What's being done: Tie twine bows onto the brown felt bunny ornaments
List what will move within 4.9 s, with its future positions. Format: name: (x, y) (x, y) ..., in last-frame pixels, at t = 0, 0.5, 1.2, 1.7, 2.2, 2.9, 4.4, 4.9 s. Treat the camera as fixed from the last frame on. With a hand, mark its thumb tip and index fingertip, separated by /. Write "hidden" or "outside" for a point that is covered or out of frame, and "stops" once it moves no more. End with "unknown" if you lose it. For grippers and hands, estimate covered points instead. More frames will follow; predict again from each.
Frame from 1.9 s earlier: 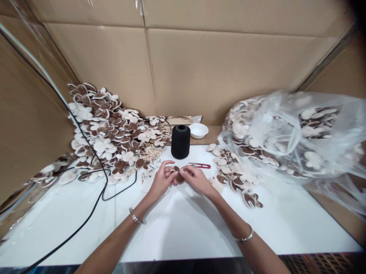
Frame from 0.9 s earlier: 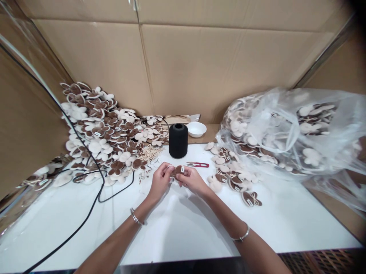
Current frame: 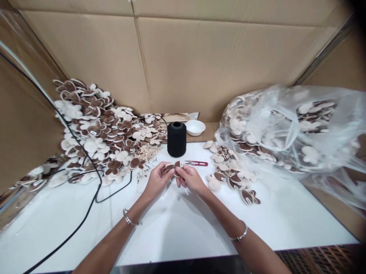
brown felt bunny ornament: (174, 167) (188, 156) (180, 167) (183, 174) stops
left hand: (176, 170)/(174, 168) (178, 179)/(174, 161) (159, 160)/(154, 148) (177, 177)/(179, 176) (175, 176)/(182, 176) (175, 176)/(177, 176) (182, 179)/(182, 178) (182, 179)/(180, 180)
right hand: (177, 167)/(178, 174) (189, 156)/(187, 160) (181, 166)/(182, 168) (180, 178)/(183, 169) (187, 176)/(183, 176) (190, 176)/(184, 176) (183, 180)/(184, 179) (182, 178)/(184, 179)

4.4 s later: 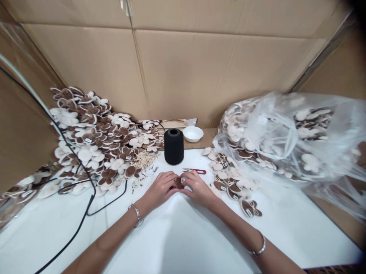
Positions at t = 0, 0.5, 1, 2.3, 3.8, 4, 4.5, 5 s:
brown felt bunny ornament: (179, 183) (179, 184) (180, 184) (176, 188) (175, 194) (175, 194) (174, 195) (180, 171)
left hand: (179, 189)/(179, 188) (179, 188)/(177, 191) (179, 188)/(178, 192) (173, 190)/(175, 191) (190, 144)/(184, 131) (187, 141)/(181, 128) (182, 158)/(186, 162) (158, 167)/(157, 170)
right hand: (180, 190)/(181, 188) (179, 188)/(181, 189) (177, 190)/(178, 184) (178, 189)/(178, 188) (179, 198)/(179, 198) (179, 198)/(178, 198) (180, 198)/(178, 198) (183, 176)/(182, 177)

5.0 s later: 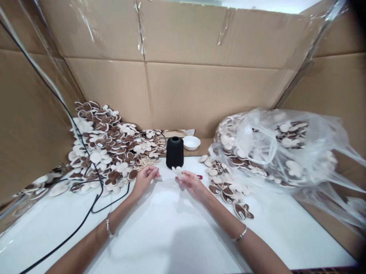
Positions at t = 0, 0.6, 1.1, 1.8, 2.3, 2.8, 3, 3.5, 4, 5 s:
brown felt bunny ornament: (178, 173) (159, 164) (154, 205) (156, 169) (161, 167) (162, 166) (162, 164) (162, 165) (162, 165) (163, 173)
left hand: (159, 169)/(158, 172) (154, 163)/(157, 165) (160, 164)/(161, 165) (152, 172)/(153, 178) (156, 178)/(157, 184) (156, 179)/(156, 184) (156, 179)/(156, 185) (156, 181)/(158, 183) (156, 177)/(159, 179) (158, 175)/(159, 177)
right hand: (180, 176)/(180, 178) (162, 166)/(163, 168) (158, 210)/(159, 209) (160, 171)/(158, 173) (165, 170)/(162, 171) (166, 169)/(163, 168) (166, 168)/(164, 167) (165, 167)/(164, 168) (164, 169)/(164, 169) (165, 174)/(163, 176)

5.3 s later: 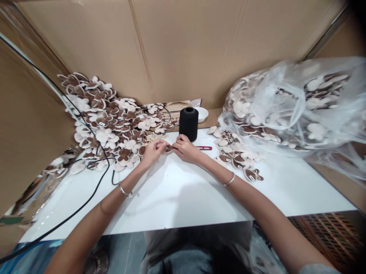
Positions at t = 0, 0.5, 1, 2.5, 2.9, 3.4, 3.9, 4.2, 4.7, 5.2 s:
left hand: (168, 144)/(168, 146) (171, 145)/(171, 147) (170, 155)/(170, 157) (167, 147)/(172, 148) (167, 153)/(169, 155) (173, 154)/(174, 157) (171, 153)/(172, 154) (168, 147)/(171, 149) (169, 150)/(170, 153) (166, 152)/(168, 154)

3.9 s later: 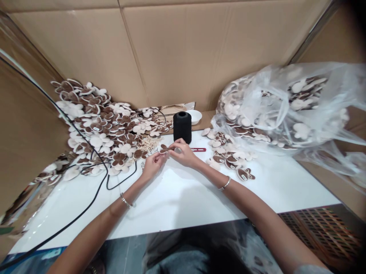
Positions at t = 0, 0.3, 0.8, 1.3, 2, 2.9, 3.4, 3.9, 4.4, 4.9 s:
brown felt bunny ornament: (165, 149) (165, 149) (164, 151) (170, 153) (165, 150) (171, 154) (166, 153) (167, 152) (164, 151) (172, 143)
left hand: (165, 155)/(167, 157) (163, 150)/(165, 152) (163, 153)/(165, 155) (161, 155)/(163, 157) (162, 156)/(164, 158) (167, 156)/(166, 158) (166, 160)/(166, 154) (163, 158)/(168, 156) (166, 152)/(168, 144) (168, 150)/(171, 148)
right hand: (169, 151)/(168, 150) (170, 152)/(168, 150) (169, 153)/(167, 151) (170, 154)/(169, 156) (169, 152)/(168, 151) (171, 156)/(171, 157) (171, 155)/(170, 155) (170, 156)/(170, 155) (170, 153)/(169, 152) (175, 145)/(175, 147)

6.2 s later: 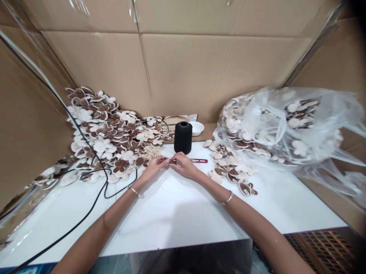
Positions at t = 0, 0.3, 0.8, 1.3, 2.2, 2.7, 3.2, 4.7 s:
brown felt bunny ornament: (170, 162) (171, 163) (171, 163) (167, 162) (170, 163) (171, 163) (171, 163) (162, 158)
red thread snips: (198, 161) (198, 161) (198, 161) (191, 160) (190, 160) (177, 156) (179, 161) (177, 156)
left hand: (169, 160)/(169, 161) (170, 161)/(167, 158) (171, 160)/(171, 163) (168, 159)/(167, 161) (169, 162)/(168, 162) (171, 164)/(168, 162) (170, 163)/(166, 164) (164, 158)/(160, 159)
right hand: (172, 165)/(171, 164) (172, 159)/(171, 160) (172, 160)/(173, 161) (190, 154)/(189, 155) (195, 166)/(196, 166) (177, 153)/(180, 163) (176, 155)/(181, 165) (177, 151)/(179, 161)

